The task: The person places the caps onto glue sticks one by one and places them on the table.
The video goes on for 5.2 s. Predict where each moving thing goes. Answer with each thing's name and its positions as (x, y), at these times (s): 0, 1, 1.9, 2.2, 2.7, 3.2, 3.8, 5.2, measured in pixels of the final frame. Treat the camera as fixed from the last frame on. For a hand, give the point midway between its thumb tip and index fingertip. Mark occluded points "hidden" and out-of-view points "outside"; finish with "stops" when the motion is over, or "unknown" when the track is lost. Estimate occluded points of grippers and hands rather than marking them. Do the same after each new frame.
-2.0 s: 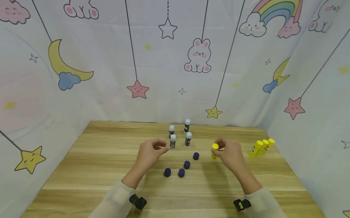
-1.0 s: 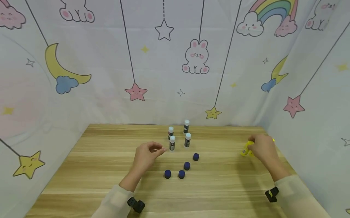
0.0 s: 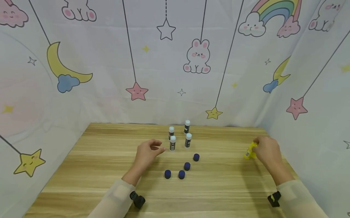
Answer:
dark blue glue stick: (173, 144) (173, 144) (173, 143) (173, 143) (173, 143) (171, 144) (167, 145) (159, 153)
left hand: (161, 145) (168, 143) (171, 143) (171, 143) (171, 143) (169, 143) (166, 146) (158, 153)
right hand: (249, 144) (236, 145) (229, 150) (228, 151) (227, 153) (221, 153) (212, 151) (190, 155)

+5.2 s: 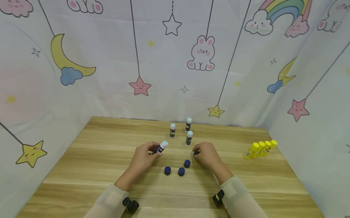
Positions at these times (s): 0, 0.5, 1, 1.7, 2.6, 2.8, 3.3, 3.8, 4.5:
dark blue glue stick: (160, 148) (159, 149) (159, 149) (161, 147) (166, 146) (167, 147) (168, 147) stops
dark blue cap: (196, 154) (192, 151) (191, 150) (187, 149) (183, 148) (181, 148) stops
left hand: (159, 149) (158, 149) (158, 149) (159, 148) (163, 146) (165, 146) (166, 147) (167, 147) (169, 148)
right hand: (190, 152) (187, 149) (187, 149) (185, 147) (180, 146) (179, 146) stops

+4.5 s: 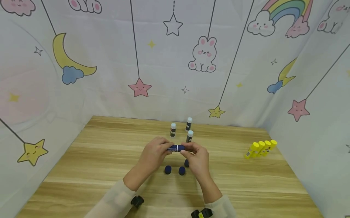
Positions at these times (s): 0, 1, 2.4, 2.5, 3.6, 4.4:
dark blue glue stick: (171, 148) (173, 150) (207, 152) (210, 152) (242, 154) (244, 154)
dark blue cap: (181, 148) (182, 150) (218, 151) (221, 150) (247, 148) (248, 147)
left hand: (170, 148) (171, 149) (166, 143) (166, 141) (165, 132) (169, 131)
right hand: (178, 147) (179, 149) (214, 148) (216, 147) (240, 146) (244, 146)

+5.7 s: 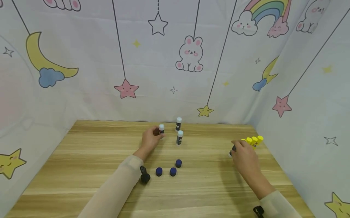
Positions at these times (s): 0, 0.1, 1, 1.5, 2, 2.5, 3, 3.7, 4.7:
dark blue glue stick: (162, 131) (162, 131) (159, 133) (156, 135) (156, 138) (157, 143) (156, 144) (153, 149) (149, 149)
dark blue cap: (173, 171) (173, 171) (173, 171) (173, 171) (173, 171) (173, 171) (173, 171) (173, 172) (176, 157)
left hand: (160, 132) (160, 131) (159, 134) (155, 137) (155, 139) (155, 144) (154, 146) (153, 149) (147, 149)
right hand: (228, 146) (227, 146) (218, 149) (208, 152) (196, 154) (184, 160) (171, 166) (169, 173) (173, 156)

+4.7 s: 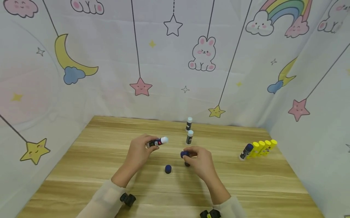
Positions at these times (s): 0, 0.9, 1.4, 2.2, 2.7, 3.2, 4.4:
dark blue glue stick: (158, 142) (160, 143) (165, 144) (168, 147) (170, 149) (175, 150) (225, 149)
dark blue cap: (184, 154) (186, 146) (180, 146) (179, 147) (180, 149) (184, 150) (233, 144)
left hand: (156, 143) (157, 143) (161, 144) (165, 146) (167, 147) (172, 149) (175, 141)
right hand: (181, 152) (183, 144) (178, 144) (176, 146) (177, 147) (181, 149) (225, 142)

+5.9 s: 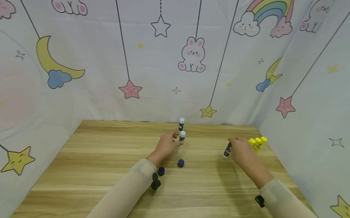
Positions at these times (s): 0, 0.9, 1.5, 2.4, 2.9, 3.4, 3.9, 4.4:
dark blue glue stick: (182, 138) (183, 137) (183, 139) (167, 143) (159, 146) (156, 148) stops
dark blue cap: (180, 163) (180, 163) (180, 163) (180, 163) (180, 163) (181, 163) (179, 158) (177, 148)
left hand: (178, 138) (182, 139) (183, 139) (166, 144) (158, 147) (156, 149) stops
right hand: (225, 144) (219, 152) (214, 153) (197, 155) (182, 158) (176, 162) (173, 157) (174, 146)

